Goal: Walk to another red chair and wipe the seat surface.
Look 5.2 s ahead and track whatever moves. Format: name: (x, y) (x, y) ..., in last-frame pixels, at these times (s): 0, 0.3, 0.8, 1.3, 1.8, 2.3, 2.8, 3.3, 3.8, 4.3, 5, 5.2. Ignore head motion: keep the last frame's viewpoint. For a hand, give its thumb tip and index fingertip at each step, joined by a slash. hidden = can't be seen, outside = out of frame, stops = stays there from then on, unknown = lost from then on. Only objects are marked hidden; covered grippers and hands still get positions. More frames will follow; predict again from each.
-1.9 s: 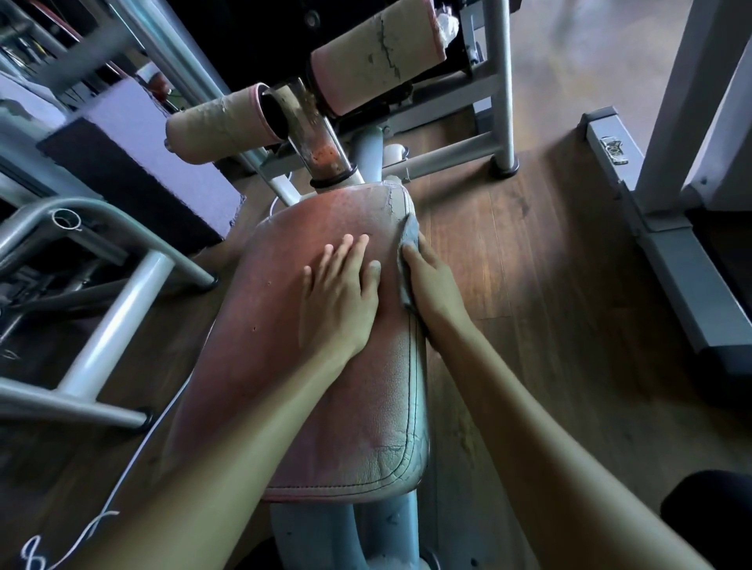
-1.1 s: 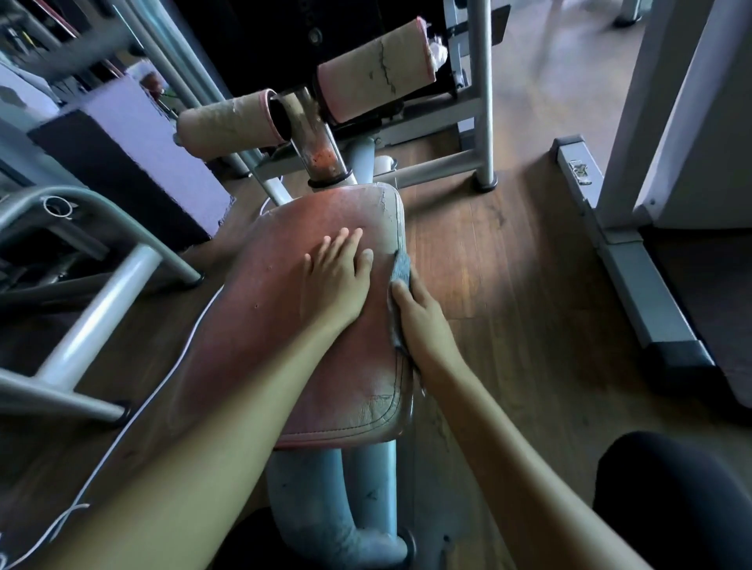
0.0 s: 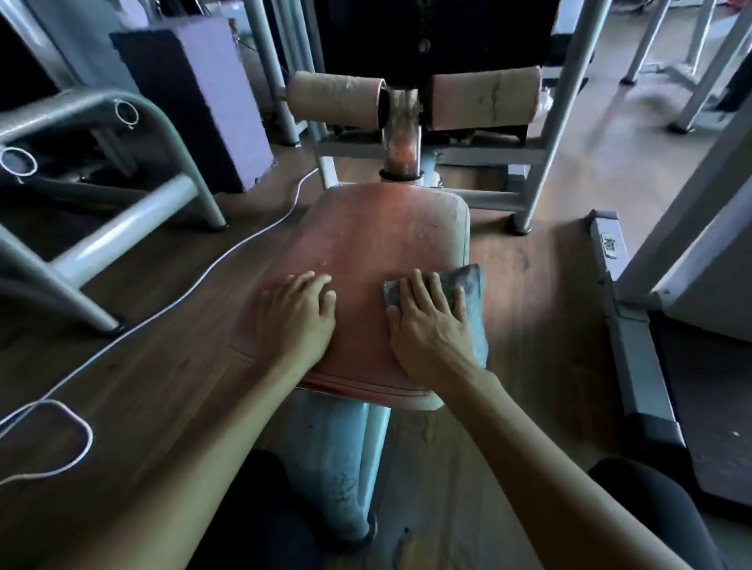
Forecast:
grey cleaning cloth: (452, 303) (390, 299) (369, 302) (279, 326) (271, 342) (363, 359) (358, 360) (400, 369) (388, 365) (352, 358) (371, 365) (392, 371)
left hand: (330, 293)/(326, 281) (288, 280)/(296, 269) (410, 274)/(385, 249) (288, 295)/(257, 286) (243, 335)/(218, 348) (346, 371)/(300, 387) (343, 373)/(300, 383) (396, 376)/(341, 390) (385, 370)/(329, 385) (353, 359)/(296, 380) (357, 373)/(313, 396) (385, 377)/(336, 395)
right hand: (394, 303)/(407, 272) (318, 299)/(324, 280) (366, 230)/(354, 232) (322, 271)/(308, 268) (312, 296)/(293, 277) stops

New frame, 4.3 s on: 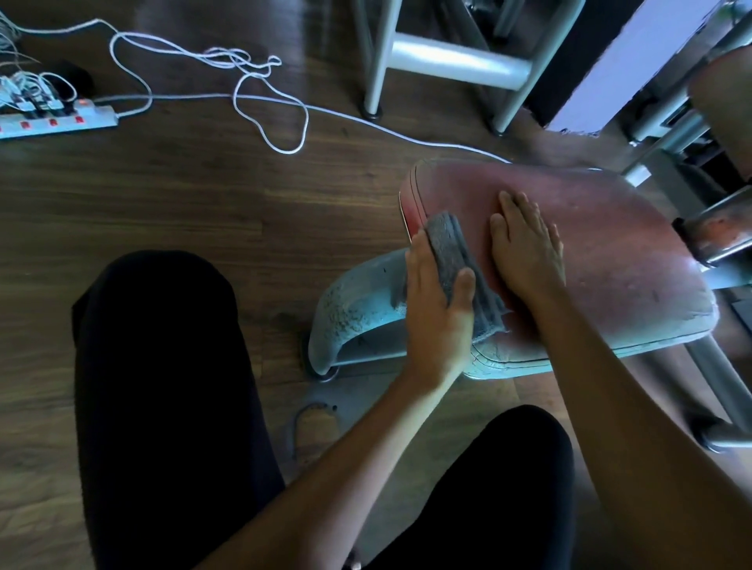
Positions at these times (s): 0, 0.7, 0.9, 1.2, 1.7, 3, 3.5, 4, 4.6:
grey cleaning cloth: (463, 270) (466, 289) (472, 310) (466, 292) (470, 304) (451, 285) (462, 316) (465, 324) (448, 289)
left hand: (464, 269)/(418, 234) (454, 278)/(413, 254) (464, 304)/(425, 271) (454, 285)/(423, 254) (459, 296)/(422, 261) (441, 268)/(409, 244) (469, 313)/(431, 274) (485, 318)/(436, 276) (474, 267)/(425, 239)

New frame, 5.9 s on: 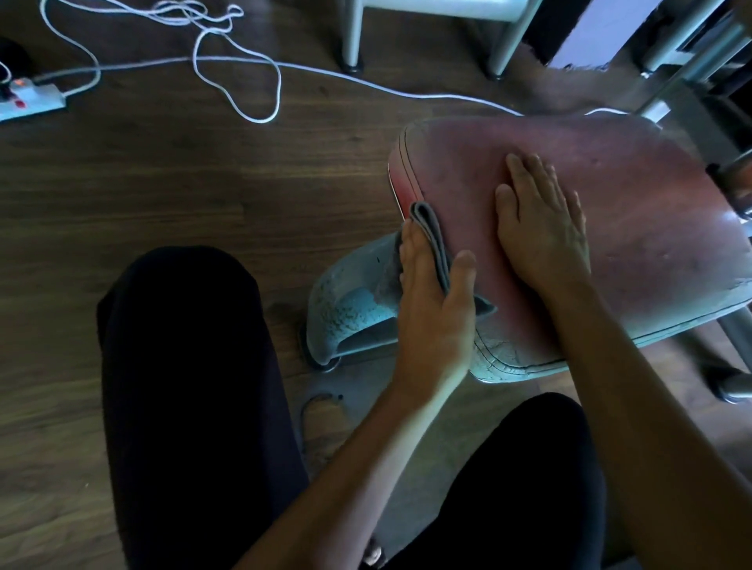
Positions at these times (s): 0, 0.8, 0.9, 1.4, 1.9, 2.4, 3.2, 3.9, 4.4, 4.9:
grey cleaning cloth: (437, 261) (435, 260) (429, 252) (446, 300) (435, 244) (428, 220) (548, 157) (563, 158) (526, 146) (523, 143)
left hand: (469, 245)/(413, 210) (475, 249)/(420, 207) (464, 235)/(415, 201) (474, 306)/(433, 257) (467, 256)/(414, 215) (513, 250)/(491, 201) (597, 187)/(616, 172) (597, 189)/(616, 169) (543, 176)/(581, 168) (537, 169)/(576, 165)
right hand: (505, 187)/(518, 153) (505, 187)/(517, 154) (505, 187)/(515, 153) (505, 187)/(518, 152) (505, 190)/(517, 157) (554, 198)/(558, 174) (648, 204)/(668, 193) (640, 201)/(665, 202) (533, 203)/(574, 225) (529, 198)/(564, 218)

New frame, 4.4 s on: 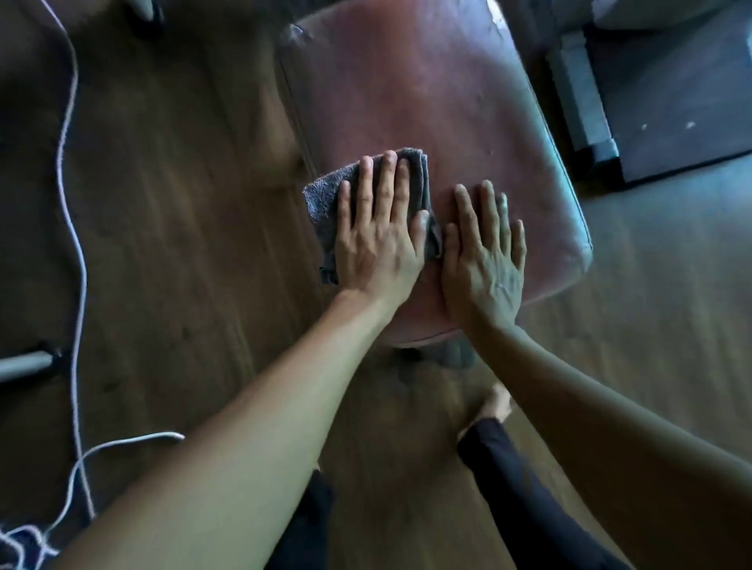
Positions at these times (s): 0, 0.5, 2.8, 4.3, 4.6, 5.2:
grey cleaning cloth: (367, 214) (370, 220) (394, 345) (378, 290) (371, 273) (366, 263)
left hand: (421, 210)/(397, 164) (421, 219)/(397, 170) (388, 349)/(360, 312) (362, 292)/(345, 247) (360, 284)/(347, 240) unknown
right hand: (457, 226)/(467, 186) (455, 231)/(462, 196) (411, 175)/(425, 129) (409, 181)/(422, 137) (407, 188)/(420, 144) (356, 145)/(363, 137)

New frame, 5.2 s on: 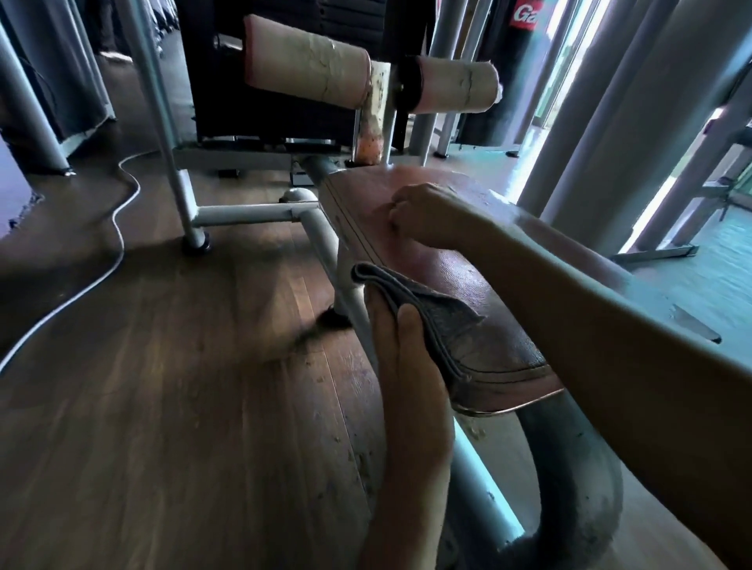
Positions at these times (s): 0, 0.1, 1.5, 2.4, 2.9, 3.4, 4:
grey cleaning cloth: (412, 298) (411, 296) (379, 246) (359, 222) (351, 214) (404, 240) (474, 272)
right hand: (392, 210)/(394, 219) (378, 196)/(381, 209) (374, 188)/(373, 185) (376, 185)/(372, 172) (388, 200)/(380, 182) (499, 217)/(485, 219) (470, 203)/(466, 197)

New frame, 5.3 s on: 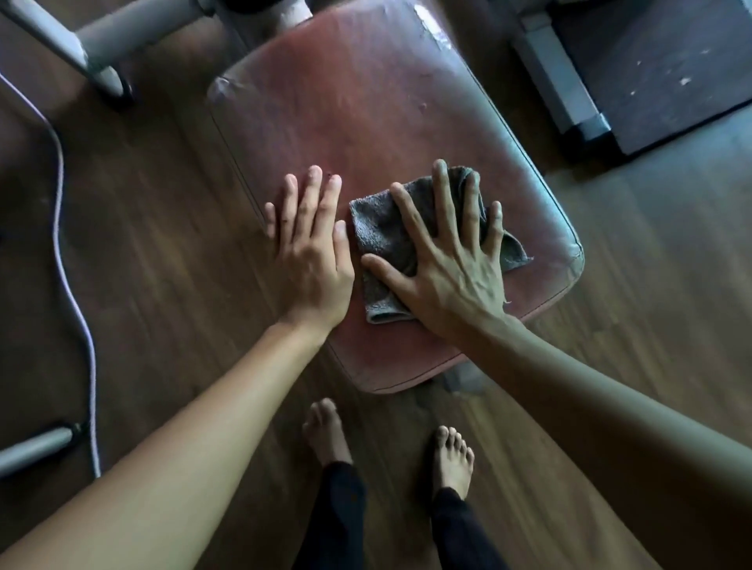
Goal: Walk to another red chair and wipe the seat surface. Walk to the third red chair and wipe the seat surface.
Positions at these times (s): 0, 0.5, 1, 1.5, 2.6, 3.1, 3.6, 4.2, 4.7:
right hand: (368, 259)/(403, 185) (375, 256)/(396, 191) (395, 244)/(401, 194) (400, 224)/(412, 184) unknown

